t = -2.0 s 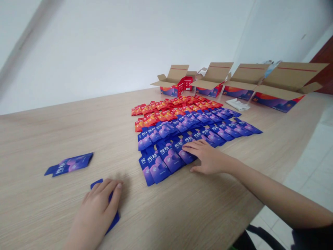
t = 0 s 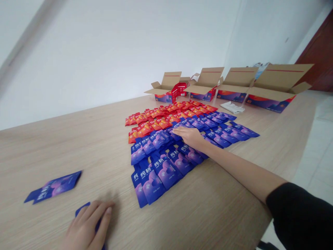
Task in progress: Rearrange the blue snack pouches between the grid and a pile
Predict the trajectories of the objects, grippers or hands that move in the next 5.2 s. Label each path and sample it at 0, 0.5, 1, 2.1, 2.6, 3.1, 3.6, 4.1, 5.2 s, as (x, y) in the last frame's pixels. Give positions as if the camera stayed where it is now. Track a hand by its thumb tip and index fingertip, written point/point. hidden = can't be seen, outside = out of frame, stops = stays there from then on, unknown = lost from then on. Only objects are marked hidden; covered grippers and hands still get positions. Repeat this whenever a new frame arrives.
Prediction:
blue snack pouch: hidden hidden hidden (200, 152) (162, 210) (139, 211) (137, 144) (140, 150) (139, 152)
left hand: (110, 211)/(114, 207) (111, 212)/(113, 208) (111, 211)/(114, 208) (113, 212)/(116, 209) (145, 248)/(144, 204) (128, 230)/(140, 234) (110, 218)/(120, 203) (113, 225)/(125, 213) (115, 226)/(125, 220)
right hand: (183, 135)/(172, 133) (180, 137)/(174, 136) (179, 141)/(176, 138) (198, 158)/(199, 160) (181, 199)/(179, 207) (152, 212)/(140, 203) (145, 145)/(133, 145) (144, 154)/(139, 151) (146, 155)/(137, 154)

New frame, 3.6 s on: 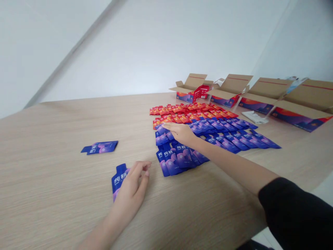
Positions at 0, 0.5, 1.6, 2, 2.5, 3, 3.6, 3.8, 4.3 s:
blue snack pouch: (165, 128) (164, 135) (163, 136) (163, 134) (163, 134) (163, 134) (163, 134) (163, 134) hidden
blue snack pouch: hidden hidden hidden (184, 155) (186, 159) (201, 145) (171, 179) (172, 169) (177, 121)
left hand: (147, 171)/(152, 165) (149, 176)/(155, 173) (149, 178)/(154, 178) (151, 179)/(156, 180) (152, 177)/(156, 179) (155, 178)/(158, 183) (168, 187)/(167, 184) (170, 183)/(169, 190) (158, 170)/(159, 165)
right hand: (172, 129)/(162, 127) (167, 138)/(162, 136) (169, 139)/(161, 137) (179, 160)/(181, 150) (187, 171)/(184, 158) (208, 148)/(197, 144) (180, 166)/(170, 168) (181, 167)/(170, 157) (183, 123)/(176, 122)

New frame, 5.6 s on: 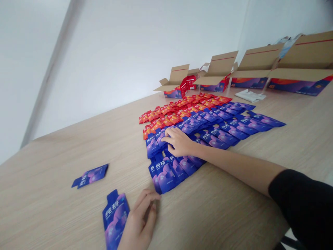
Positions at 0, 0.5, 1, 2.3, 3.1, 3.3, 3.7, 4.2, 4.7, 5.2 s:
blue snack pouch: (116, 219) (116, 219) (116, 219) (116, 219) (116, 219) (116, 219) (116, 219) (116, 219) (116, 219) (101, 230)
blue snack pouch: (187, 163) (186, 162) (196, 171) (178, 130) (175, 132) (175, 132) (175, 132) (175, 132) (175, 132) hidden
bunch of blue snack pouches: (169, 172) (168, 170) (173, 177) (175, 174) (177, 170) (178, 169) (178, 166) (176, 169) (165, 185) (134, 197)
blue snack pouch: hidden hidden hidden hidden hidden hidden hidden hidden (185, 174) (157, 180)
left hand: (155, 204)/(162, 196) (164, 206)/(171, 183) (171, 216)/(174, 192) (167, 209)/(172, 186) (177, 198)/(181, 175) (181, 194)/(185, 172) (181, 193)/(186, 175) (182, 193)/(185, 173) (177, 217)/(178, 191) (145, 221)/(145, 198)
right hand: (170, 144)/(164, 142) (182, 170)/(178, 158) (199, 187)/(188, 169) (184, 128)/(176, 129) (197, 173)/(184, 167) (204, 170)/(188, 161) (214, 173)/(199, 162) (206, 187)/(188, 170) (201, 212)/(179, 187) (164, 229)/(148, 195)

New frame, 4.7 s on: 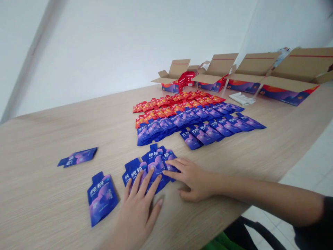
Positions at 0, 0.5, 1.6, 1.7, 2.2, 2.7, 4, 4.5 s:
blue snack pouch: (102, 198) (84, 205) (67, 203) (67, 203) (63, 209) stops
bunch of blue snack pouches: (150, 171) (120, 179) (103, 175) (103, 175) (98, 171) (96, 177) stops
blue snack pouch: (171, 163) (144, 166) (126, 163) (127, 163) (129, 168) stops
left hand: (158, 199)/(162, 176) (128, 201)/(131, 181) (111, 190)/(108, 174) (111, 189)/(107, 174) (111, 169)/(110, 162) (142, 129)/(137, 136) unknown
right hand: (180, 195)/(163, 174) (145, 207)/(133, 178) (130, 191)/(119, 172) (132, 189)/(122, 173) (156, 163)/(145, 160) (162, 127)/(157, 120) (154, 133)/(157, 124) (150, 131)/(151, 120)

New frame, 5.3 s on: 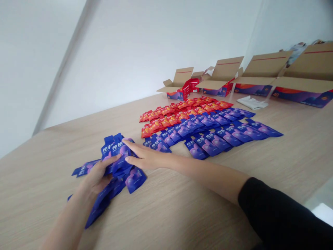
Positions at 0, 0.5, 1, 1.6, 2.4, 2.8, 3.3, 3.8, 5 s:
bunch of blue snack pouches: (107, 191) (107, 191) (107, 191) (99, 198) (77, 213) stops
stack of blue snack pouches: (118, 155) (75, 189) (84, 184) (79, 186) (58, 196) stops
small bunch of blue snack pouches: (158, 144) (148, 146) (141, 152) (117, 162) (91, 174) (88, 180) stops
blue snack pouch: hidden hidden hidden hidden (114, 165) (136, 150) (145, 150) stops
left hand: (122, 158)/(123, 155) (78, 183)/(77, 183) (77, 184)/(76, 177) (98, 187)/(104, 174) (103, 186)/(109, 173) (102, 185)/(109, 173) (103, 186)/(109, 174) (104, 187)/(110, 174) (95, 190)/(98, 176)
right hand: (124, 159)/(121, 141) (148, 150)/(152, 136) (141, 154)/(151, 142) (110, 168)/(120, 156) (109, 174)/(112, 160) (141, 146)/(137, 144) (138, 159)/(139, 150) (141, 157)/(142, 147) (111, 173)/(112, 169)

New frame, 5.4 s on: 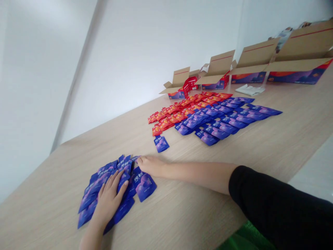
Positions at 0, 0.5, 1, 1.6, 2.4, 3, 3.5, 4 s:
blue snack pouch: (137, 160) (165, 138) (168, 138) stops
left hand: (125, 181)/(124, 171) (164, 152)/(160, 143) (168, 152)/(163, 143) (168, 152)/(164, 143) (168, 151)/(163, 143) (154, 147)/(149, 139) unknown
right hand: (144, 163)/(140, 163) (172, 139)/(166, 137) (169, 146)/(165, 140) (172, 145)/(166, 138) (173, 145)/(167, 141) (173, 146)/(167, 141) (175, 145)/(169, 141) (175, 145)/(170, 144)

